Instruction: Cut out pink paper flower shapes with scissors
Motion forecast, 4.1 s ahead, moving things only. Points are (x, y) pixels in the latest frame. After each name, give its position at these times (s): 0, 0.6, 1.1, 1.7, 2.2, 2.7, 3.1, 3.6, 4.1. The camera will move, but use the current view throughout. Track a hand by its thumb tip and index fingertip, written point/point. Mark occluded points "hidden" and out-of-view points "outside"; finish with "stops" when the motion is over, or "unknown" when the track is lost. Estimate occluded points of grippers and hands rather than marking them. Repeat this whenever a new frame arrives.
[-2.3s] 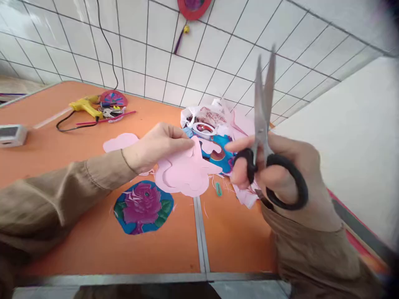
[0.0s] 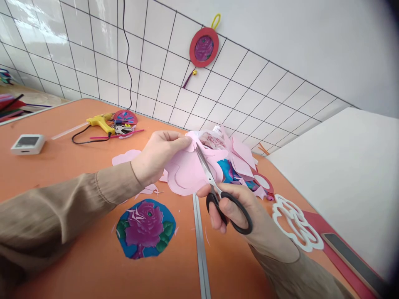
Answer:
right hand: (214, 196)/(198, 203) (208, 194)/(196, 199) (208, 195)/(195, 200) (207, 196)/(194, 200) (200, 197)/(194, 199) (201, 199)/(196, 197) (201, 201)/(198, 199) (202, 196)/(200, 199) (198, 208)/(200, 203)

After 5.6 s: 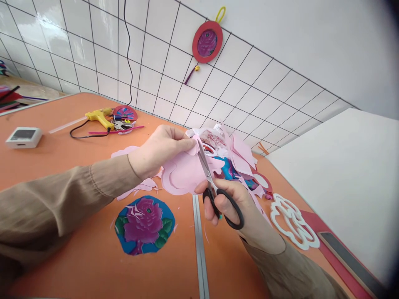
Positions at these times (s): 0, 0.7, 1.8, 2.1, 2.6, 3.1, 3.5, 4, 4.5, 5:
black-handled scissors: (210, 179) (211, 179) (211, 179) (210, 180) (209, 178) (210, 179) (209, 183) (208, 185) (207, 186) (207, 188)
pink paper flower cutout: (186, 169) (186, 172) (184, 173) (183, 173) (183, 172) (180, 173) (176, 174) (174, 175) stops
left hand: (196, 144)/(192, 154) (195, 146)/(191, 157) (199, 145)/(189, 157) (197, 146)/(193, 156) (201, 144)/(194, 156) (195, 150)/(189, 157) (192, 150)/(188, 157) stops
right hand: (207, 191)/(198, 193) (206, 195)/(198, 195) (213, 193)/(196, 195) (212, 193)/(196, 196) (212, 191)/(196, 194) (212, 194)/(196, 195) (210, 196)/(195, 197) (209, 199)/(195, 199) (208, 207)/(194, 200) (212, 208)/(195, 202)

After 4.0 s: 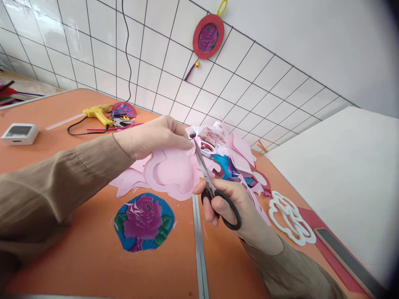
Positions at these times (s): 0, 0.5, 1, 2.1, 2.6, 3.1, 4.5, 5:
black-handled scissors: (208, 181) (207, 182) (207, 184) (216, 173) (233, 171) (236, 175) (208, 171) (202, 173)
pink paper flower cutout: (173, 171) (173, 171) (171, 169) hidden (186, 203) (187, 203) (187, 155) (188, 166)
right hand: (210, 195)/(195, 196) (209, 203)/(194, 197) (213, 203)/(195, 199) (202, 179)/(203, 153) (210, 178)/(208, 154) (214, 177)/(208, 156) (200, 189)/(195, 183) (190, 185)/(189, 181)

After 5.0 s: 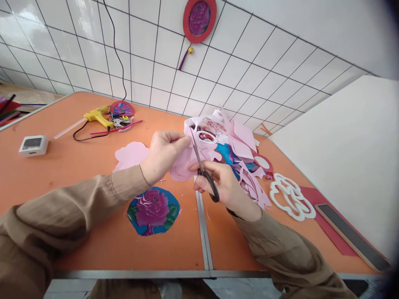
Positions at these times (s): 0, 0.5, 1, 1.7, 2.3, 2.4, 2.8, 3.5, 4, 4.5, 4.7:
pink paper flower cutout: (187, 161) (188, 162) (187, 162) (188, 165) (188, 169) stops
left hand: (192, 137)/(189, 149) (195, 141)/(182, 154) (197, 142)/(186, 157) (196, 149)/(186, 160) (197, 153)/(185, 163) (197, 153)/(185, 165) (198, 151)/(191, 161) stops
right hand: (190, 178)/(190, 174) (191, 178)/(191, 173) (189, 179)/(191, 174) (192, 178)/(194, 174) (191, 177)/(193, 175) (191, 177)/(192, 175) (191, 176)/(196, 177) (192, 178)/(193, 176) (195, 180)/(192, 177) (191, 180)/(193, 179) (191, 180)/(195, 182)

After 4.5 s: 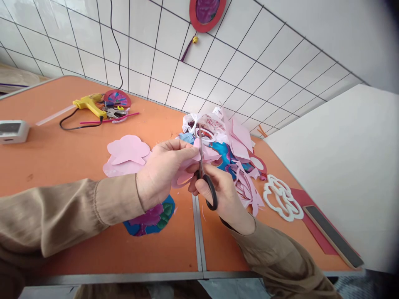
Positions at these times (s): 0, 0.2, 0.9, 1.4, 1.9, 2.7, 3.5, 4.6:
black-handled scissors: (201, 168) (201, 168) (201, 169) (248, 166) (231, 164) (234, 159) (236, 158) (240, 163)
pink paper flower cutout: (188, 168) (188, 168) (188, 166) (189, 163) (191, 188) (188, 194) (189, 194) (189, 189)
left hand: (200, 149)/(192, 158) (200, 149)/(192, 159) (199, 147)/(187, 158) (196, 143)/(191, 148) (207, 166)/(199, 166) (205, 171)/(203, 178) (205, 170)/(203, 177) (205, 168)/(203, 172)
right hand: (191, 180)/(191, 178) (191, 180)/(193, 181) (189, 185)/(189, 179) (217, 181)/(221, 167) (211, 169)/(209, 153) (210, 168)/(210, 154) (211, 168)/(213, 151) (211, 174)/(212, 155)

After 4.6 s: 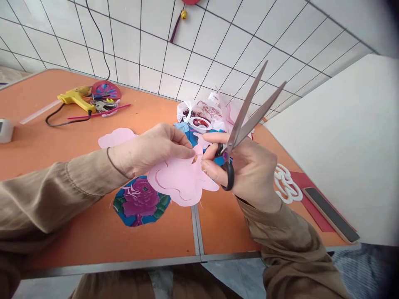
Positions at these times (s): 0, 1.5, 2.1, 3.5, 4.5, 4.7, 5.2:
black-handled scissors: (230, 146) (220, 138) (222, 139) (216, 137) (228, 131) (230, 129) (233, 133)
pink paper flower cutout: (180, 177) (168, 160) (170, 165) (177, 174) (181, 164) (179, 171) (183, 174)
left hand: (195, 155)/(193, 159) (183, 126)/(180, 128) (184, 132)/(179, 130) (201, 155)/(194, 165) (196, 148)/(197, 144) (197, 144)/(191, 151) (197, 142)/(178, 154)
right hand: (201, 160)/(201, 139) (241, 134)/(215, 128) (239, 133)/(219, 131) (199, 158)/(194, 140) (205, 149)/(205, 131) (206, 149)/(206, 132) (207, 149)/(210, 132)

